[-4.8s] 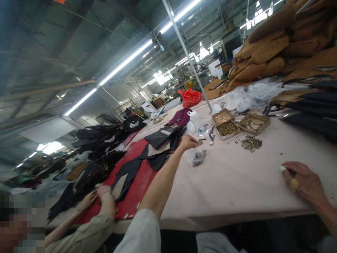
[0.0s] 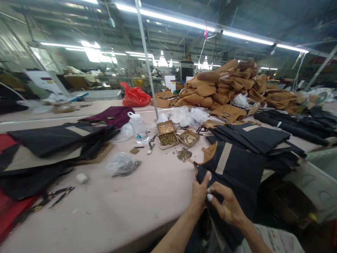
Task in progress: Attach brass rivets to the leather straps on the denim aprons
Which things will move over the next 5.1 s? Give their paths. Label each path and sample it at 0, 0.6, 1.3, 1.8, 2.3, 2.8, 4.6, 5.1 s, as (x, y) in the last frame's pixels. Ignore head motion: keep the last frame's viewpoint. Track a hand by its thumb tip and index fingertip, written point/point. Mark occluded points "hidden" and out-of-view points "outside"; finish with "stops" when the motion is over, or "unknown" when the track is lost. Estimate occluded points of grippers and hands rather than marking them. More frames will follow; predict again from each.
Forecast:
dark denim apron with beige pocket and tan straps: (232, 184) (222, 198) (168, 224) (166, 228) (163, 229) stops
right hand: (213, 194)/(210, 192) (233, 158)/(232, 155) (209, 193)/(211, 196) (184, 175)/(183, 165) (176, 166)/(175, 158) (198, 158)/(197, 158) unknown

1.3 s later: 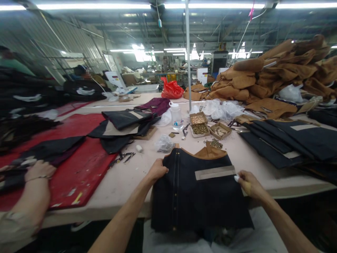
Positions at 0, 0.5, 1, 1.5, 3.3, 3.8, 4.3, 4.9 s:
left hand: (169, 171)/(171, 165) (190, 176)/(190, 165) (189, 175)/(189, 164) (189, 174)/(188, 164) (190, 185)/(187, 173) (189, 177)/(187, 167) (189, 175)/(188, 166) (188, 173)/(188, 165)
right hand: (239, 179)/(240, 182) (214, 158)/(213, 150) (206, 150)/(205, 143) (227, 147)/(226, 147) unknown

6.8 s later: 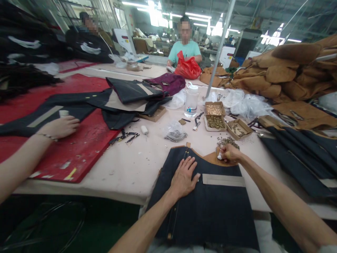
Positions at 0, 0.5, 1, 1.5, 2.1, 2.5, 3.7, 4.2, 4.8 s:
dark denim apron with beige pocket and tan straps: (203, 199) (203, 199) (203, 199) (204, 208) outside (173, 209) (177, 192) stops
left hand: (198, 175)/(198, 164) (199, 174)/(198, 163) (196, 179)/(195, 169) (221, 187)/(211, 192) unknown
right hand: (220, 158)/(222, 156) (217, 159)/(221, 156) (224, 159)/(230, 159) (247, 201)/(248, 196) (242, 188)/(229, 181) (241, 196)/(231, 183) (238, 150)/(236, 150) (238, 154)/(237, 154) (215, 157)/(214, 159)

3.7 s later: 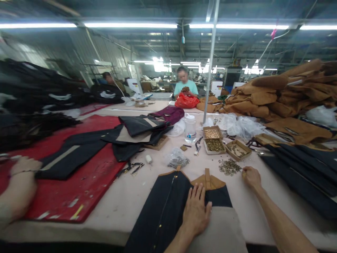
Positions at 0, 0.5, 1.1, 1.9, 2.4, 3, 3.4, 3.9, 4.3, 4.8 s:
right hand: (243, 171)/(242, 171) (245, 176)/(244, 176) (220, 181)/(220, 183) (211, 182)/(212, 184) (209, 183)/(212, 182) (209, 185)/(210, 179) (210, 184)/(212, 179) (246, 170)/(245, 170) (244, 172)/(243, 172) (243, 173)/(245, 175)

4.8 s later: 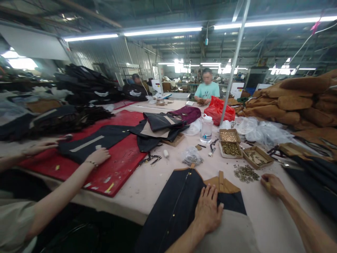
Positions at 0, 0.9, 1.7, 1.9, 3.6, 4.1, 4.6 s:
dark denim apron with beige pocket and tan straps: (197, 219) (197, 219) (197, 219) (197, 219) (205, 228) (197, 239) (158, 213)
left hand: (224, 206)/(219, 190) (224, 206)/(218, 189) (225, 206)/(219, 190) (225, 206)/(219, 190) (201, 207)/(196, 194) (149, 210)/(150, 208) unknown
right hand: (262, 180)/(263, 183) (223, 186)/(223, 186) (223, 184)/(224, 185) (222, 183)/(224, 184) (247, 226)/(249, 215) (236, 229)/(238, 220) (197, 199)/(197, 193)

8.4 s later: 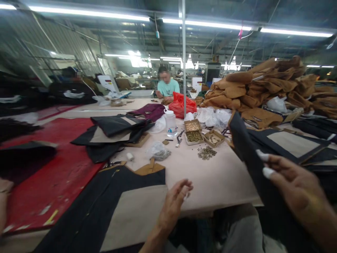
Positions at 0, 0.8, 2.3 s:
left hand: (182, 187)/(186, 181) (170, 189)/(168, 195) (190, 191)/(184, 178)

